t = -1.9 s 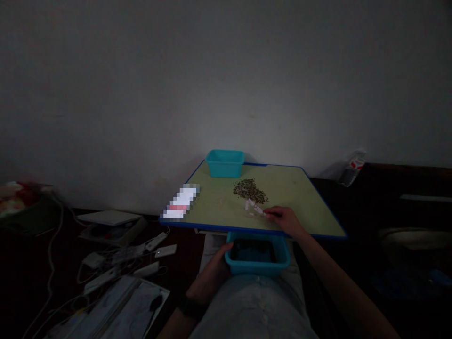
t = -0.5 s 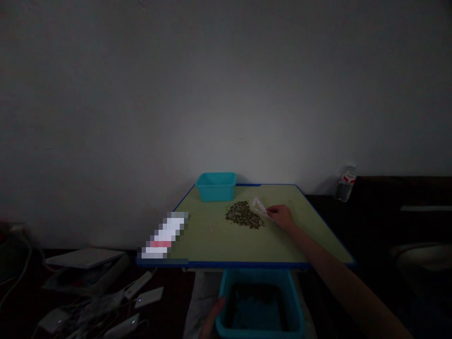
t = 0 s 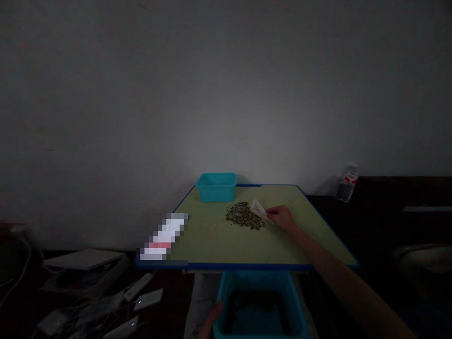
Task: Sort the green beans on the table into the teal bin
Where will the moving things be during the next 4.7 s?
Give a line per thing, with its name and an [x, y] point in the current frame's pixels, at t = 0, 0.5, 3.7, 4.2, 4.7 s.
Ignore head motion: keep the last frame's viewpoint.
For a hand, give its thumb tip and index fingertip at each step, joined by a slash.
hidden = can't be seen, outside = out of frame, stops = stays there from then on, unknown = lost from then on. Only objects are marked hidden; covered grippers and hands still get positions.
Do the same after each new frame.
clear plastic triangle ruler: [258, 209] [258, 210] [249, 222] stops
right hand: [268, 214]/[265, 213] [267, 215]/[264, 213] [262, 227]/[261, 225] stops

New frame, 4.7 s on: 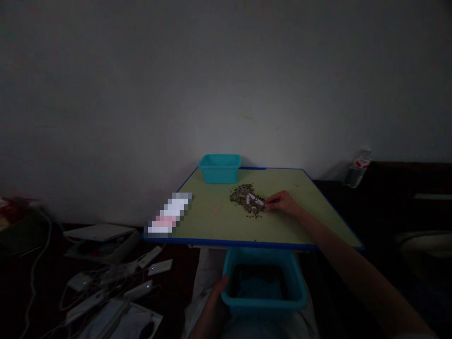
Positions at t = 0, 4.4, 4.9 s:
clear plastic triangle ruler: [254, 201] [264, 209] [256, 207]
right hand: [267, 207]/[264, 204] [278, 215]/[274, 215] [269, 214]/[265, 213]

